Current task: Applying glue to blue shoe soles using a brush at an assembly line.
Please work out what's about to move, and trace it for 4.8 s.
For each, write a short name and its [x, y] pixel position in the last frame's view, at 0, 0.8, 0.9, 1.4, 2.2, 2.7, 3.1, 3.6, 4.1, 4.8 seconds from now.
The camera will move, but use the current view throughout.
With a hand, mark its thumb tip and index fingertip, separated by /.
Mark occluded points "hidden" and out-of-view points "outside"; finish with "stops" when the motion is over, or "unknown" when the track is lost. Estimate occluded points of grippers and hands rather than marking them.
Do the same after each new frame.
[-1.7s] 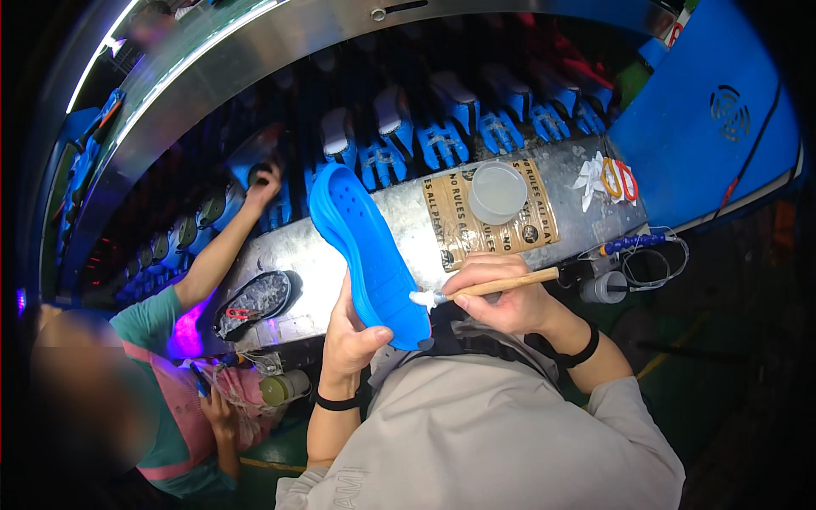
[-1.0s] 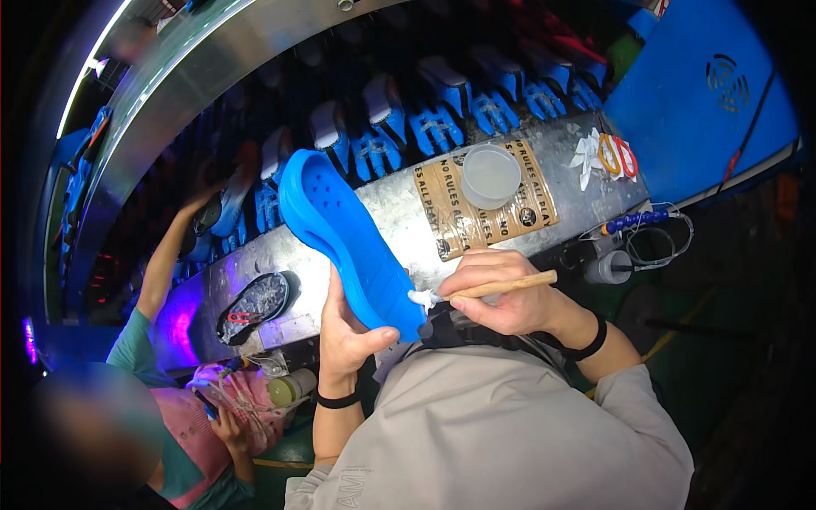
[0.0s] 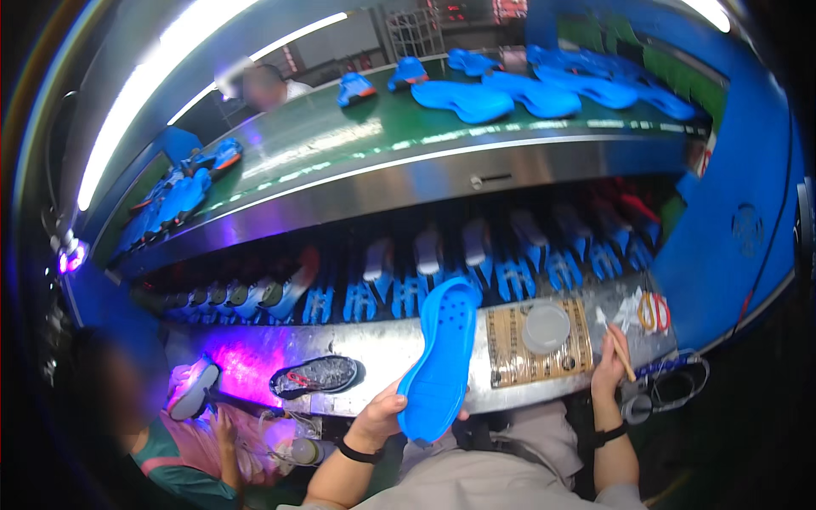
wooden-handled glue brush: [618, 348] [603, 352] [603, 353] [610, 348] [591, 336] [531, 371] [526, 384] [521, 384] [521, 390] [535, 407]
blue shoe sole: [440, 361] [327, 87] stops
blue shoe sole: [182, 198] [185, 192] [185, 192] [176, 193] [420, 426] [445, 405] [444, 403] [441, 399] [434, 390] [416, 382]
left hand: [399, 394]/[449, 362] [183, 187]/[192, 194] [183, 190]/[191, 197] [152, 221]/[149, 232] [388, 409]/[432, 392] [425, 420]/[445, 396] [427, 419]/[445, 392] [425, 421]/[441, 391] [421, 416]/[436, 382] [395, 398]/[419, 377]
right hand: [608, 339]/[609, 327] [596, 346]/[597, 336] [596, 346]/[597, 336] [597, 338]/[596, 331] [570, 333]/[569, 327] [510, 378]/[505, 365] [502, 392]/[497, 387] [499, 389]/[493, 381] [492, 403]/[487, 395] [512, 417]/[503, 409]

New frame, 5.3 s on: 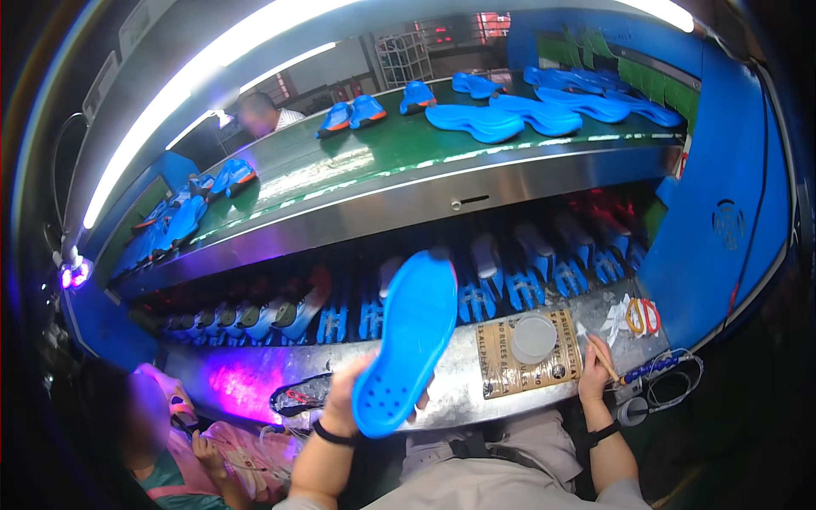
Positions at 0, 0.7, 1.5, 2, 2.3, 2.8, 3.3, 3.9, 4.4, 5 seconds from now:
wooden-handled glue brush: [600, 356] [592, 359] [590, 355] [571, 333] [575, 332] [511, 378] [494, 385] [503, 411] [497, 412] [495, 412]
blue shoe sole: [408, 342] [398, 120] stops
blue shoe sole: hidden hidden [257, 195] [298, 309] [387, 392] [414, 385] [430, 391] [418, 384] [407, 378] [398, 375]
left hand: [367, 345]/[423, 347] [273, 174]/[264, 160] [237, 216]/[235, 221] [316, 335]/[324, 317] [365, 400]/[404, 386] [417, 428]/[422, 388] [425, 436]/[439, 393] unknown
right hand: [591, 346]/[591, 336] [585, 351]/[585, 342] [580, 348]/[581, 339] [557, 337]/[554, 336] [553, 338]/[552, 337] [492, 381]/[486, 373] [476, 388]/[470, 379] [481, 420]/[475, 414] [475, 415]/[469, 406] [473, 418]/[468, 410]

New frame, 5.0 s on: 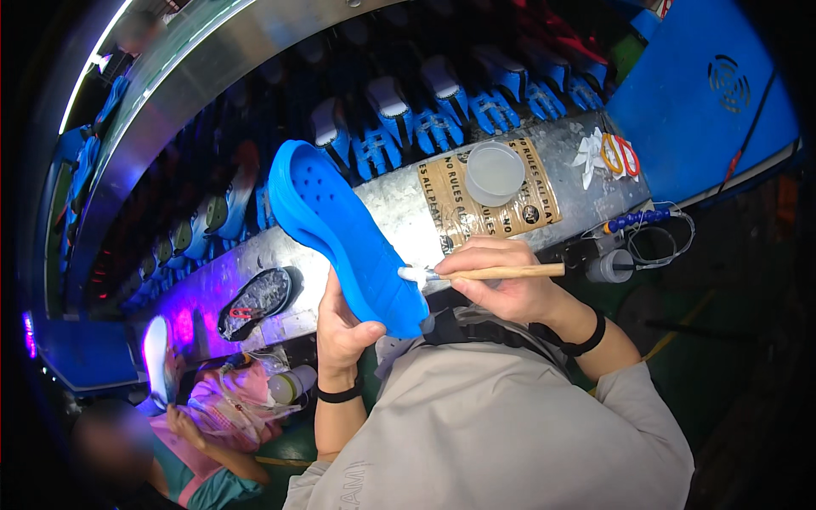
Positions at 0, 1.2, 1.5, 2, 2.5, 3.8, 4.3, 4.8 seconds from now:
wooden-handled glue brush: [485, 273] [573, 190] [573, 191] [569, 190] [579, 178] [477, 235] [479, 227] [481, 277]
blue shoe sole: [348, 241] [304, 164] outside [180, 3] stops
blue shoe sole: hidden [62, 176] [62, 176] [77, 167] [67, 179] [388, 302] [385, 302] [372, 294]
left hand: [382, 324]/[356, 244] [181, 233]/[309, 162] [127, 37]/[154, 32] [80, 184]/[88, 189] [55, 243]/[54, 250] [365, 325]/[386, 285] [364, 328]/[383, 283] [361, 329]/[371, 274]
right hand: [457, 285]/[447, 274] [561, 183]/[558, 171] [562, 183]/[559, 169] [557, 182]/[554, 172] [561, 173]/[555, 164] [451, 245]/[441, 233] [449, 242]/[440, 231] [451, 290]/[442, 284]

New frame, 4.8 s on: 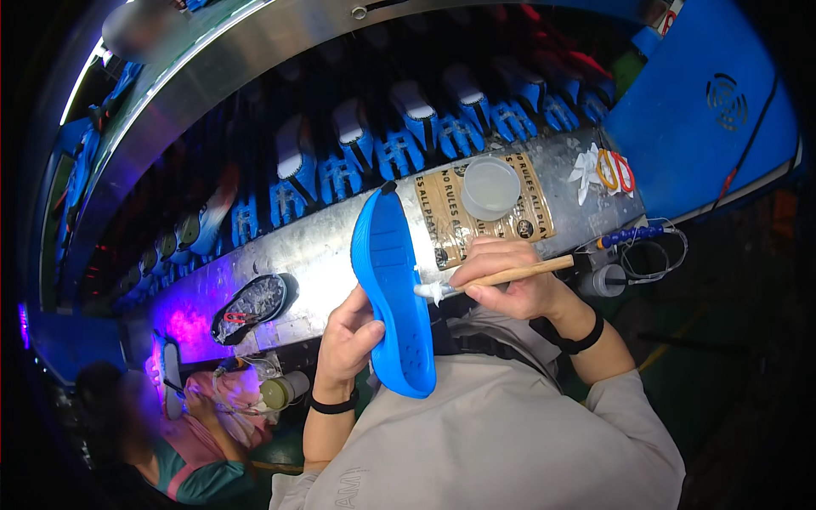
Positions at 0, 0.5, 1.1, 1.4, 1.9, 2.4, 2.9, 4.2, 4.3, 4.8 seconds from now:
wooden-handled glue brush: [497, 278] [499, 298] [565, 223] [538, 250] [500, 276] [531, 275] [546, 242] [526, 176] [515, 180] [519, 197]
blue shoe sole: [393, 292] [384, 287] [172, 113] [329, 212] [378, 269] [366, 253] outside outside stops
blue shoe sole: hidden hidden [52, 173] [52, 173] [52, 173] [52, 173] [52, 173] [92, 127] [97, 146] [351, 354]
left hand: [383, 324]/[389, 274] [371, 318]/[376, 271] [173, 180]/[211, 102] [310, 251]/[322, 185] [361, 294]/[376, 244] [346, 274]/[361, 229] [168, 10]/[187, 3] [81, 206]/[79, 197] [79, 234]/[72, 219] [288, 333]/[323, 281]
right hand: [470, 290]/[462, 284] [473, 314]/[462, 310] [553, 218]/[542, 203] [516, 255]/[506, 238] [470, 285]/[458, 273] [508, 286]/[493, 275] [534, 245]/[522, 234] [510, 183]/[508, 182] [503, 184]/[501, 186] [506, 197]/[503, 188]

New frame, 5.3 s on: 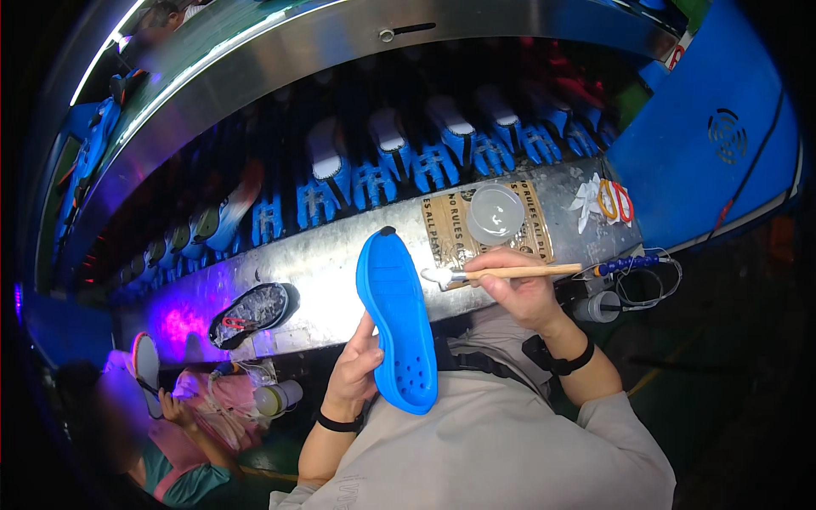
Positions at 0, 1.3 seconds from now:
wooden-handled glue brush: [505, 272] [492, 312]
left hand: [381, 353]/[390, 301] [372, 350]/[378, 288]
right hand: [482, 279]/[472, 269] [464, 323]/[455, 318]

